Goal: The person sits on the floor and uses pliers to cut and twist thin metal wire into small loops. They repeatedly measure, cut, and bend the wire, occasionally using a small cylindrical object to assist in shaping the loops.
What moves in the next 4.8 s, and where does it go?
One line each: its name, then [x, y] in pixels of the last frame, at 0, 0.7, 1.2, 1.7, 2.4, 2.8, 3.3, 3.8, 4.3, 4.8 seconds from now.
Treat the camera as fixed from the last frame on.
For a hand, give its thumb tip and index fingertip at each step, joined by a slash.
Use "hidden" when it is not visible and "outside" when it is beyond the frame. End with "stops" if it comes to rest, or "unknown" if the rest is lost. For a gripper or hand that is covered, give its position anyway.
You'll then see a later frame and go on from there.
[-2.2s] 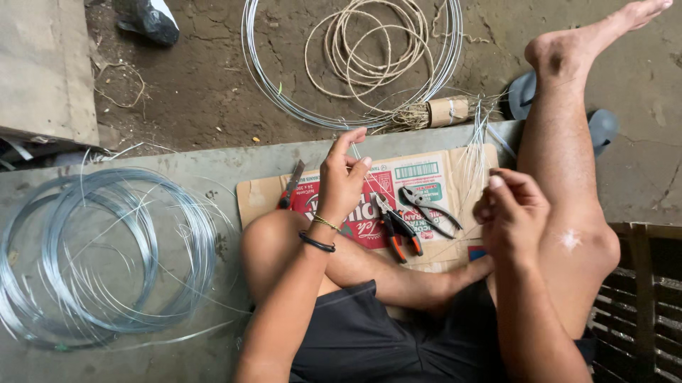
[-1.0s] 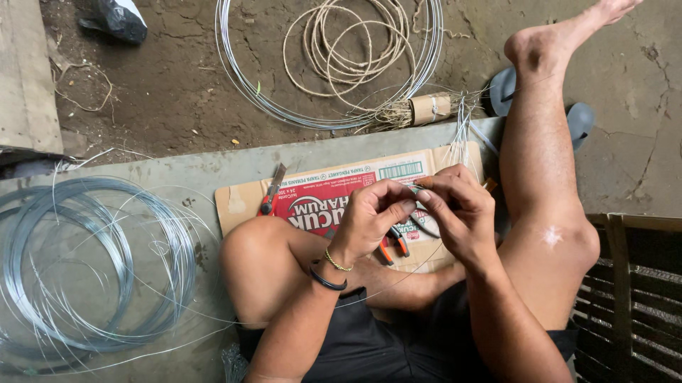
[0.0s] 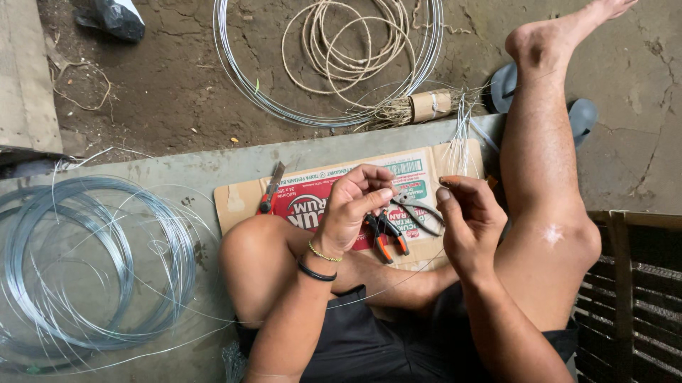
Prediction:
thin silver wire strand: [413, 195] [407, 193] [405, 195] [393, 199] [417, 199] [409, 206] [402, 213] [413, 229] [411, 222] [414, 218]
left hand: [388, 192]/[390, 177] [397, 200]/[396, 180] [399, 203]/[396, 191] [384, 192]/[378, 191] [406, 221]/[409, 196] [401, 210]/[398, 193] [397, 206]/[392, 200] [409, 231]/[409, 227] [404, 223]/[401, 221] [408, 230]/[408, 219]
right hand: [442, 191]/[445, 183] [419, 198]/[419, 188] [415, 202]/[415, 190] [394, 215]/[396, 202] [424, 196]/[426, 195] [415, 211]/[418, 208] [406, 216]/[411, 216] [423, 232]/[430, 233] [415, 226]/[426, 227] [429, 217]/[432, 219]

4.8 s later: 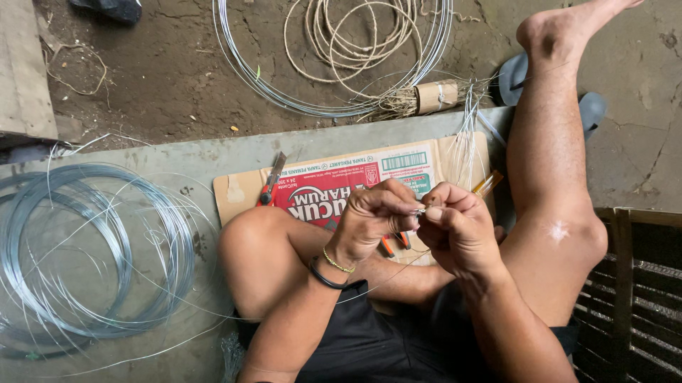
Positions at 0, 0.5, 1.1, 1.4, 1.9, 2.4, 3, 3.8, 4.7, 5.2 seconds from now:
thin silver wire strand: [420, 212] [413, 215] [412, 220] [409, 229] [414, 208] [398, 202] [412, 224] [351, 187] [397, 178] [402, 188]
left hand: [413, 224]/[414, 213] [413, 221]/[405, 212] [414, 225]/[417, 206] [411, 232]/[406, 224] [406, 211]/[400, 215] [393, 197]/[384, 205] [395, 220]/[398, 215] [361, 196]/[370, 197] [395, 179]/[393, 178] [394, 190]/[398, 199]
right hand: [434, 211]/[438, 213] [421, 215]/[425, 219] [425, 220]/[425, 218] [422, 230]/[422, 226] [417, 214]/[424, 215] [392, 207]/[403, 207] [427, 235]/[429, 229] [426, 187]/[439, 170] [421, 201]/[423, 189] [404, 208]/[412, 187]

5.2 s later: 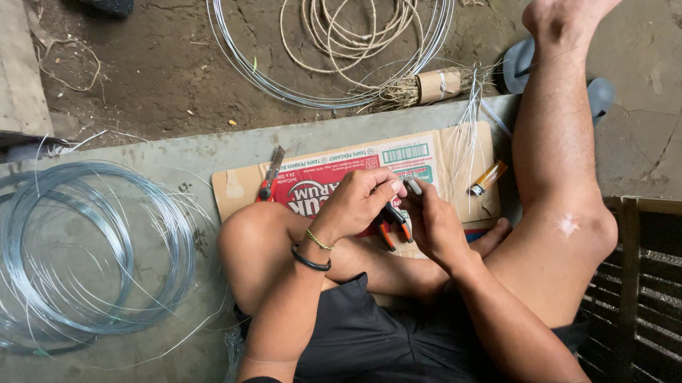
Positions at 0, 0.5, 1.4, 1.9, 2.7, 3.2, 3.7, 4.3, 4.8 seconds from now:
black-handled pliers: [415, 191] [415, 191] [414, 192] [408, 197] [411, 211] [407, 198] [405, 196] [414, 199] [414, 198]
thin silver wire strand: [404, 183] [403, 181] [402, 176] [403, 188] [405, 202] [404, 190] [404, 187] [413, 190] [410, 189]
left hand: [397, 185]/[400, 194] [397, 181]/[395, 181] [401, 178]/[410, 157] [395, 196]/[414, 178] [396, 210]/[420, 195] [401, 199]/[415, 179] [397, 195]/[411, 171] [407, 196]/[417, 172] [406, 192]/[419, 170]
right hand: [406, 203]/[414, 182] [410, 202]/[415, 179] [407, 209]/[407, 183] [416, 204]/[414, 180] [419, 206]/[419, 194] [416, 204]/[415, 182] [416, 210]/[417, 183] [431, 216]/[430, 187] [435, 216]/[430, 189]

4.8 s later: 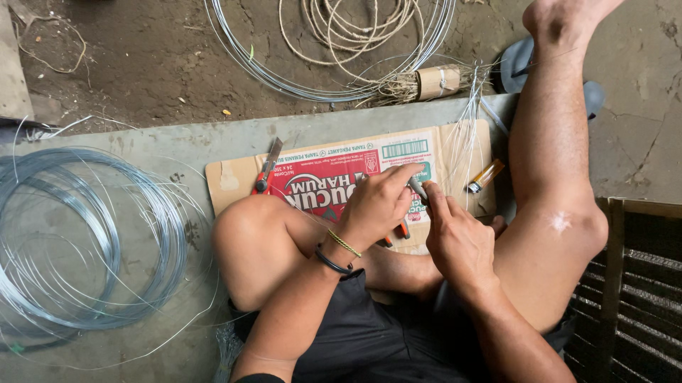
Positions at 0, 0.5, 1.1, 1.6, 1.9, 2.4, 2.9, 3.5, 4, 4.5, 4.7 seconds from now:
black-handled pliers: [420, 190] [423, 199] [424, 201] [426, 208] [425, 207] [425, 209] [424, 206] [423, 203] [422, 198] [422, 200] [413, 195]
thin silver wire strand: [411, 182] [412, 187] [415, 195] [418, 200] [416, 199] [415, 201] [415, 198] [414, 197] [414, 188] [413, 193] [411, 187]
left hand: [408, 185]/[422, 163] [411, 199]/[428, 180] [414, 201]/[430, 181] [417, 211]/[432, 192] [413, 209]/[432, 191] [414, 212]/[432, 193] [412, 209]/[431, 191] [416, 206]/[431, 186] [413, 196]/[425, 174] [416, 207]/[430, 183] [410, 198]/[423, 173]
right hand: [435, 209]/[431, 183] [425, 207]/[426, 186] [430, 207]/[431, 185] [425, 210]/[428, 192] [422, 208]/[428, 191] [427, 209]/[430, 194] [422, 209]/[428, 191] [418, 209]/[426, 191] [421, 205]/[427, 185] [419, 209]/[423, 189] [411, 198]/[416, 179]

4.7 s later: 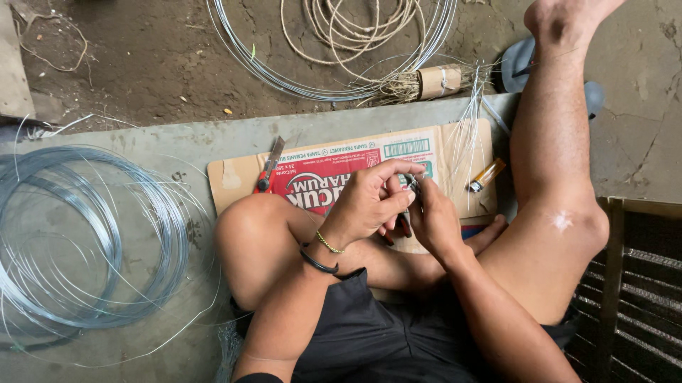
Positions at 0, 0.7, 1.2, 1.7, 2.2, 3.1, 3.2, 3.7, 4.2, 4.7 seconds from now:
orange and black wire cutters: [394, 228] [394, 228] [394, 228] [394, 228] [394, 228] [394, 228] [394, 228] [392, 217] [414, 212] [409, 218]
thin silver wire strand: [410, 185] [422, 188] [438, 189] [448, 190] [438, 194] [357, 194] [378, 118] [403, 110] [406, 106] [413, 111]
left hand: [410, 197]/[423, 172] [426, 201]/[430, 176] [429, 200]/[433, 196] [419, 205]/[418, 203] [368, 233]/[368, 232] [354, 223]/[351, 227] [347, 202]/[346, 208] [393, 161]/[398, 168] [383, 174]/[386, 179] [388, 179]/[390, 182]
right hand: [412, 197]/[416, 177] [431, 193]/[426, 186] [449, 188]/[446, 189] [489, 164]/[483, 171] [507, 152]/[499, 158] [503, 150]/[490, 145] [475, 157]/[464, 154] [360, 234]/[379, 192] [402, 229]/[397, 209] [403, 231]/[398, 197]

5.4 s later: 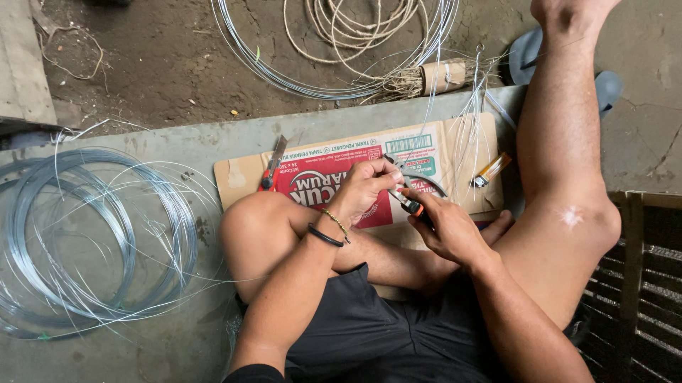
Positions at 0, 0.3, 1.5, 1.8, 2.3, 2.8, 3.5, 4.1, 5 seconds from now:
orange and black wire cutters: [413, 207] [414, 208] [396, 201] [395, 201] [399, 203] [395, 219] stops
thin silver wire strand: [430, 106] [432, 106] [420, 101] [404, 101] [370, 105] [405, 83] [530, 122] [478, 110] [478, 110]
left hand: [399, 176]/[401, 180] [400, 176]/[402, 179] [387, 171]/[389, 174] [385, 167]/[386, 172] [382, 158]/[380, 160] [395, 173]/[393, 171] [385, 174]/[384, 150] [367, 180]/[373, 144] [389, 196]/[398, 181]
right hand: [410, 221]/[403, 189] [410, 220]/[405, 191] [385, 210]/[391, 190] [387, 213]/[392, 191] [391, 216]/[396, 190] [416, 195]/[416, 181] [484, 167]/[481, 167] [478, 165]/[492, 158] [400, 51]/[405, 48]

